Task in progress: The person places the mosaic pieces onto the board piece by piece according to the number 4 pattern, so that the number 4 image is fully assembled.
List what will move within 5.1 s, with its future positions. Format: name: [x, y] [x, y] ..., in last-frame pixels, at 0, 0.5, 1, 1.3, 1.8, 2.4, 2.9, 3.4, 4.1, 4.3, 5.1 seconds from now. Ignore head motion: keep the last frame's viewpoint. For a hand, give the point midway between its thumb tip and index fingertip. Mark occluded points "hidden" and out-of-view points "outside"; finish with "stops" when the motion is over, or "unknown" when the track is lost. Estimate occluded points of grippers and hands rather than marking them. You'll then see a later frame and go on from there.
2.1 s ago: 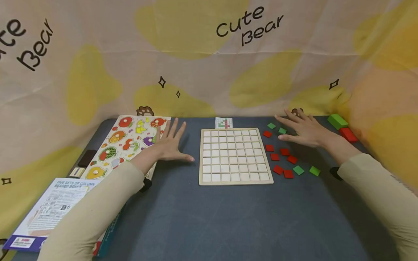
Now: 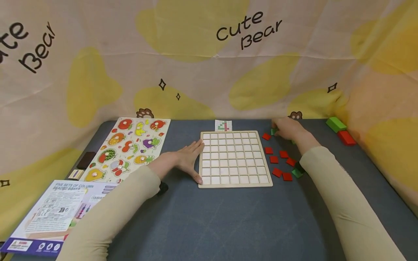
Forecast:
green square tile: [273, 131] [245, 129] [236, 135] [236, 135] stops
green square tile: [282, 133] [282, 133] [282, 133] [282, 133] [282, 133] [282, 133] [282, 135] [248, 130] [230, 144] stops
right hand: [272, 131] [243, 127] [234, 134] [234, 136] [236, 138] [277, 132] [279, 134] [246, 131] [228, 143] [227, 143] [273, 134]

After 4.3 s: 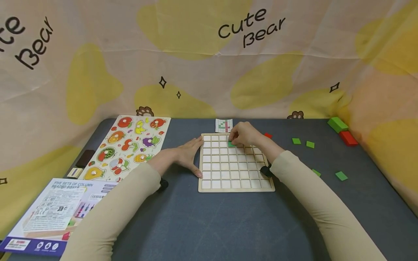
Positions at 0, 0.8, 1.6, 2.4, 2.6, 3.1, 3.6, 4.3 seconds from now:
light green square tile: [296, 141] [296, 141] [296, 141] [240, 140] [227, 146] [224, 151] stops
right hand: [228, 143] [274, 134] [294, 141] [239, 139] [225, 144] [223, 149] [250, 135] [305, 141]

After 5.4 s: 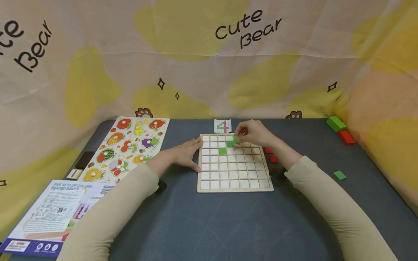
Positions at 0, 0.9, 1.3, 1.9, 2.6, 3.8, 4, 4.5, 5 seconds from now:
light green square tile: [235, 140] [214, 158] stops
green square tile: [297, 172] [297, 172] [297, 172] [297, 172] [297, 172] [243, 156] [225, 159] [214, 166] [214, 166]
right hand: [234, 140] [212, 156] [213, 156] [244, 146] [297, 169] [242, 156] [223, 158] [212, 164] [220, 159]

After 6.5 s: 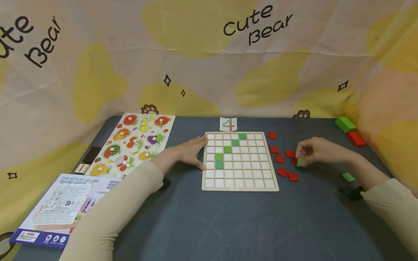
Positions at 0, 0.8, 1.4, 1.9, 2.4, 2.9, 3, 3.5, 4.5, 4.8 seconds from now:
light green square tile: [299, 162] [230, 161] [228, 165] stops
green square tile: [348, 177] [348, 177] [348, 177] [348, 177] [348, 177] [348, 177] [344, 176] [280, 153] [238, 165] [238, 165]
right hand: [296, 164] [228, 159] [228, 162] [272, 149] [337, 172] [347, 177] [343, 175] [277, 153] [236, 163] [247, 144]

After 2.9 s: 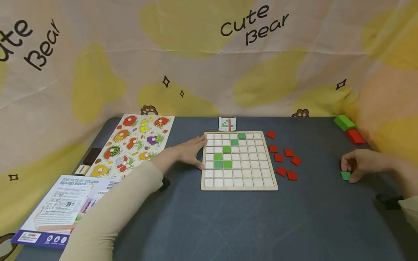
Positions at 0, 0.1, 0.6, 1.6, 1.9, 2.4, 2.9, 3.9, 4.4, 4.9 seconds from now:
green square tile: [346, 175] [341, 174] [278, 152] [237, 165] stops
red square tile: [271, 135] [271, 135] [271, 135] [271, 135] [271, 135] [271, 135] [275, 138] [242, 141] stops
right hand: [346, 176] [341, 173] [275, 152] [235, 162] [246, 144] [269, 133] [276, 138] [240, 139] [241, 141] [244, 140]

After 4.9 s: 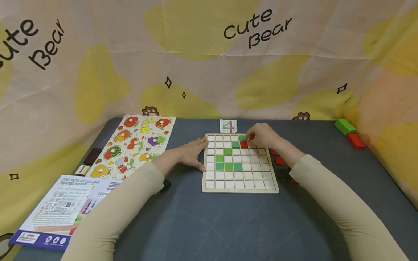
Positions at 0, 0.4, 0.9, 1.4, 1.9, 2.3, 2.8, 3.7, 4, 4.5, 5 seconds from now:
red square tile: [274, 152] [274, 152] [275, 152] [270, 145] [247, 148] [245, 151] stops
red square tile: [290, 156] [290, 156] [290, 156] [290, 156] [290, 156] [290, 156] [290, 156] [287, 153] [268, 149] [246, 157] [246, 158]
right hand: [246, 142] [269, 144] [273, 152] [270, 144] [245, 144] [245, 151] [271, 150] [284, 151] [267, 148] [245, 155] [246, 157]

